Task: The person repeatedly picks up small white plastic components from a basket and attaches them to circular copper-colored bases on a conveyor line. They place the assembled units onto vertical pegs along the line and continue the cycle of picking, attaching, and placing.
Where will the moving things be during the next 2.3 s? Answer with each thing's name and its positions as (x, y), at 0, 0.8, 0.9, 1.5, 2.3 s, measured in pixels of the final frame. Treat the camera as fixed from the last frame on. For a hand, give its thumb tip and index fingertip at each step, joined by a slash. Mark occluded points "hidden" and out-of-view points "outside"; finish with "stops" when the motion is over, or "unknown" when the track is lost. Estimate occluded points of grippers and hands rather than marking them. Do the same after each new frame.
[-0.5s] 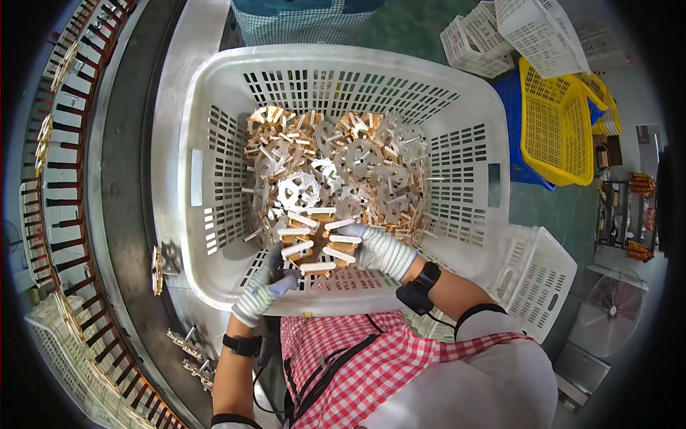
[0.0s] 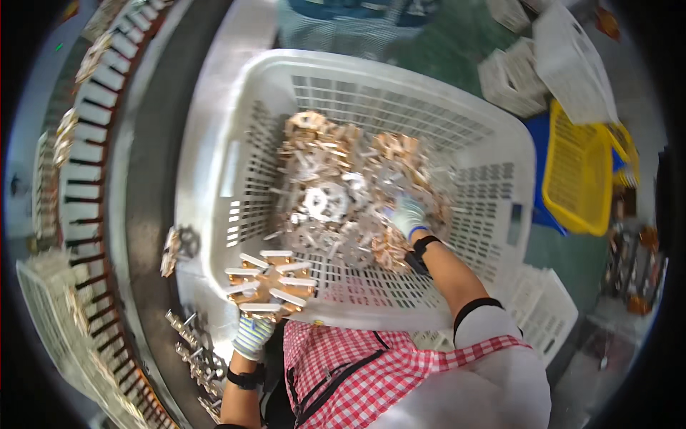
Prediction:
round copper base with white plastic strips: (270, 284) (79, 308) (73, 295) (84, 291) (78, 312)
bunch of round copper bases with white plastic strips: hidden (413, 231) (414, 226) (177, 329) (173, 342)
left hand: (281, 307)/(281, 291) (89, 299)/(85, 290) (87, 287)/(81, 284) (95, 294)/(89, 291) (167, 346)/(162, 327)
right hand: (390, 208)/(398, 198) (423, 221)/(425, 219) (425, 222)/(426, 216) (183, 337)/(184, 311) (167, 342)/(170, 332)

